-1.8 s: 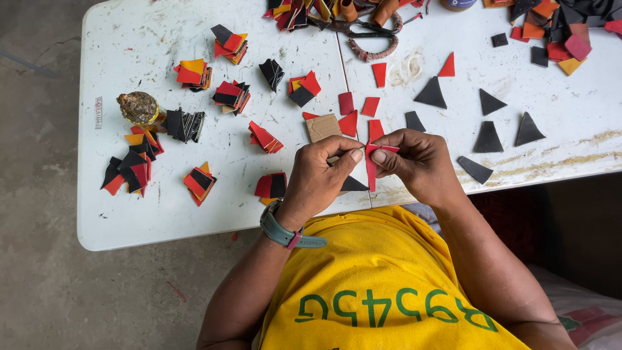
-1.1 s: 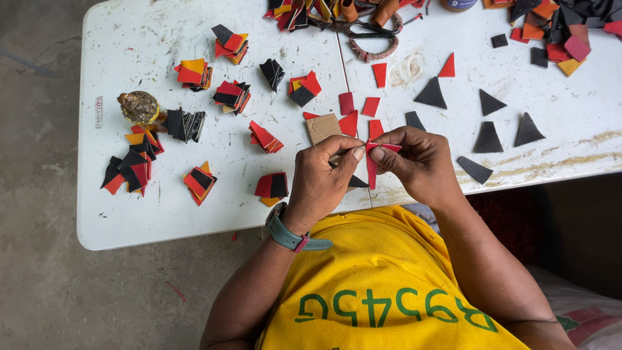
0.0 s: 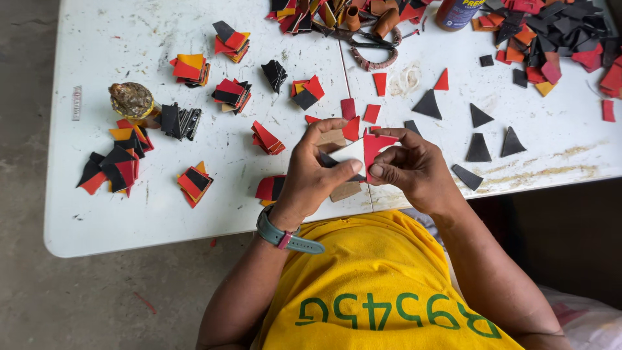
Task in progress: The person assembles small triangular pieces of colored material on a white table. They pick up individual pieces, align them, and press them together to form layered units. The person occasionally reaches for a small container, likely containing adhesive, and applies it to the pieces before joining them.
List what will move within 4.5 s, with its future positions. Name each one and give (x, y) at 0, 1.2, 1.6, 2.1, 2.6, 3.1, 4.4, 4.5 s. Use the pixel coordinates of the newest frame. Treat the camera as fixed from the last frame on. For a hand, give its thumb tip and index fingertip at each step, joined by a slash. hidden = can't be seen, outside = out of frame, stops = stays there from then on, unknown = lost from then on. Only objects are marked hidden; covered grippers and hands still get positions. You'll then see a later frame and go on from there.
red, white and black leather patch: (361, 156) (369, 156) (364, 149) (366, 164) (366, 169) (346, 159) (341, 160) (338, 158)
left hand: (356, 164)/(345, 127) (367, 173)/(358, 146) (368, 166)/(354, 142) (365, 175)/(362, 154) (366, 174)/(358, 160) (336, 171)/(328, 152) (331, 170)/(330, 175) (330, 169)/(330, 175)
right hand: (377, 166)/(376, 139) (385, 172)/(389, 154) (380, 167)/(388, 149) (381, 177)/(379, 177) (381, 175)/(378, 177) (373, 172)/(371, 164) (344, 152)/(343, 148) (343, 150)/(343, 146)

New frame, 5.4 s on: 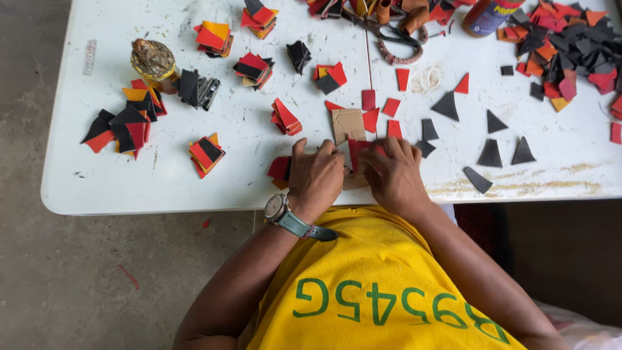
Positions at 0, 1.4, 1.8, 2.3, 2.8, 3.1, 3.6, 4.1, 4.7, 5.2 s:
red, white and black leather patch: (354, 156) (349, 167) (112, 106) (121, 118) (127, 127) (134, 139) stops
small glue bottle with crusted top: (155, 64) (155, 64) (155, 64) (153, 50) stops
crimson and black leather patch: (280, 168) (280, 168) (280, 168) (280, 168) (280, 168) (280, 168) (294, 184) (284, 185) (345, 153) (340, 160)
brown cardboard strip: (350, 136) (350, 136) (357, 149) stops
left hand: (346, 170)/(339, 168) (347, 168)/(342, 154) (145, 106)/(122, 95) (178, 61)/(143, 30) (127, 111)/(115, 100) (123, 118)/(96, 102) (290, 191)/(292, 169) (283, 193)/(280, 179) (343, 151)/(340, 139) (341, 153)/(338, 147)
right hand: (363, 172)/(356, 155) (355, 197)/(355, 187) (362, 193)/(360, 184) (361, 190)/(355, 181) (357, 186)/(352, 175) (360, 192)/(353, 179) (305, 197)/(295, 171) (300, 201)/(290, 175) (302, 212)/(290, 188) (340, 236)/(336, 228)

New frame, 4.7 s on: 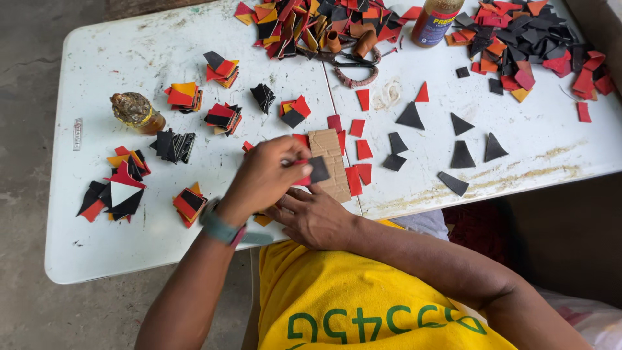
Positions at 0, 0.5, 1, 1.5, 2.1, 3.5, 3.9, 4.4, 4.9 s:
crimson and black leather patch: (312, 171) (318, 177) (319, 172) (323, 170) stops
red leather trapezoid: (363, 99) (363, 99) (363, 99) (363, 99) (363, 99) (354, 172) (352, 178) stops
left hand: (309, 170)/(306, 160) (318, 170)/(315, 165) (319, 166)/(314, 161) (320, 165)/(316, 161) (319, 164)/(316, 161) (333, 172)/(334, 162) (334, 175)/(333, 166) (334, 175)/(334, 167) (335, 169)/(330, 159)
right hand: (286, 232)/(271, 211) (321, 250)/(316, 242) (364, 188)/(356, 179) (430, 90)/(424, 87) (382, 101)/(378, 99) (357, 171)/(349, 157) (353, 177)/(348, 169) (352, 176)/(347, 169) (348, 186)/(343, 173)

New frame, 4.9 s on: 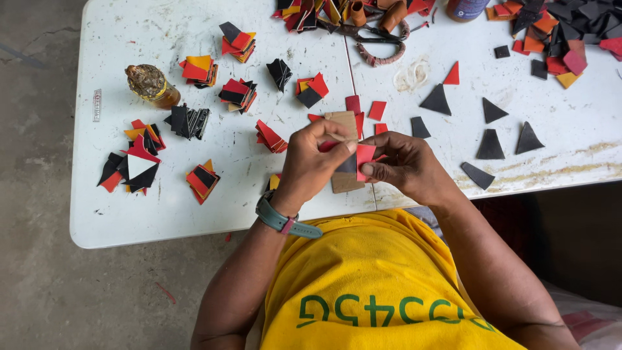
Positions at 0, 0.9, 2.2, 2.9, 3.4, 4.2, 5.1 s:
crimson and black leather patch: (340, 156) (341, 153) (347, 161) (344, 166) (125, 156) (128, 169) (128, 169)
red leather trapezoid: (365, 160) (370, 154) (374, 159) (221, 152) (141, 149) (136, 153) (136, 153)
yellow and crimson leather patch: (274, 182) (274, 182) (274, 182) (274, 182) (274, 182) (289, 181) (342, 151)
left hand: (353, 151)/(349, 139) (357, 165)/(352, 149) (357, 163)/(363, 163) (352, 168)/(350, 167) (135, 155)/(112, 149) (286, 187)/(285, 179) (336, 148)/(333, 139)
right hand: (366, 170)/(362, 155) (371, 166)/(375, 161) (379, 160)/(374, 165) (366, 167)/(366, 161) (350, 191)/(347, 176) (296, 192)/(291, 174) (310, 214)/(301, 196)

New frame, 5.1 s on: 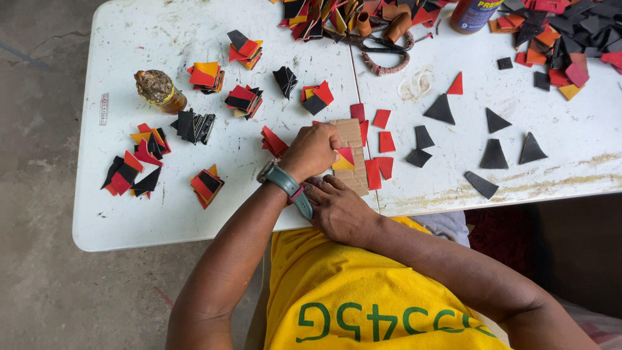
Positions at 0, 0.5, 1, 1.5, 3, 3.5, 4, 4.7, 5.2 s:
narrow black leather trapezoid: (481, 185) (481, 185) (481, 185) (481, 185) (421, 160) (369, 153) (364, 156) stops
right hand: (310, 221)/(301, 203) (383, 227)/(376, 215) (457, 131)/(455, 123) (362, 213)/(352, 192) (432, 167)/(429, 158) (382, 157)/(384, 151) (375, 161)/(378, 157) (389, 174)/(386, 164) (379, 193)/(382, 178)

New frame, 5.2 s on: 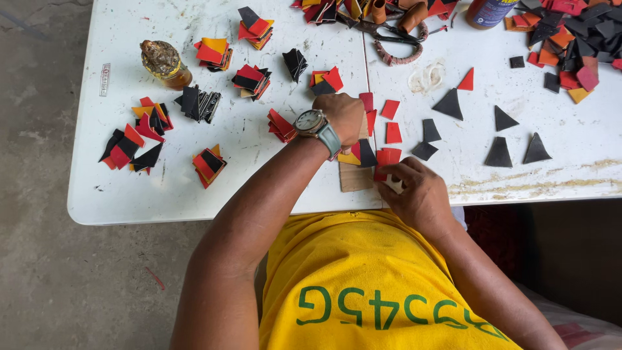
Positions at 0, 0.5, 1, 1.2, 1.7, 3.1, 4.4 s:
narrow black leather trapezoid: (367, 153) (367, 153) (367, 153) (367, 153) (432, 84) (456, 166) (456, 166)
wide flared black leather piece: (499, 154) (499, 154) (499, 154) (499, 154) (499, 154) (499, 154) (451, 138)
left hand: (346, 143)/(342, 132) (362, 112)/(356, 102) (366, 117)/(361, 125) (349, 139)/(345, 145) (348, 163)/(343, 152) (350, 151)/(351, 136) (347, 150)/(348, 140)
right hand: (379, 187)/(383, 172) (381, 180)/(382, 166) (380, 181)/(381, 169) (378, 172)/(377, 159) (438, 95)/(438, 86) (451, 197)/(452, 190) (465, 140)/(463, 132)

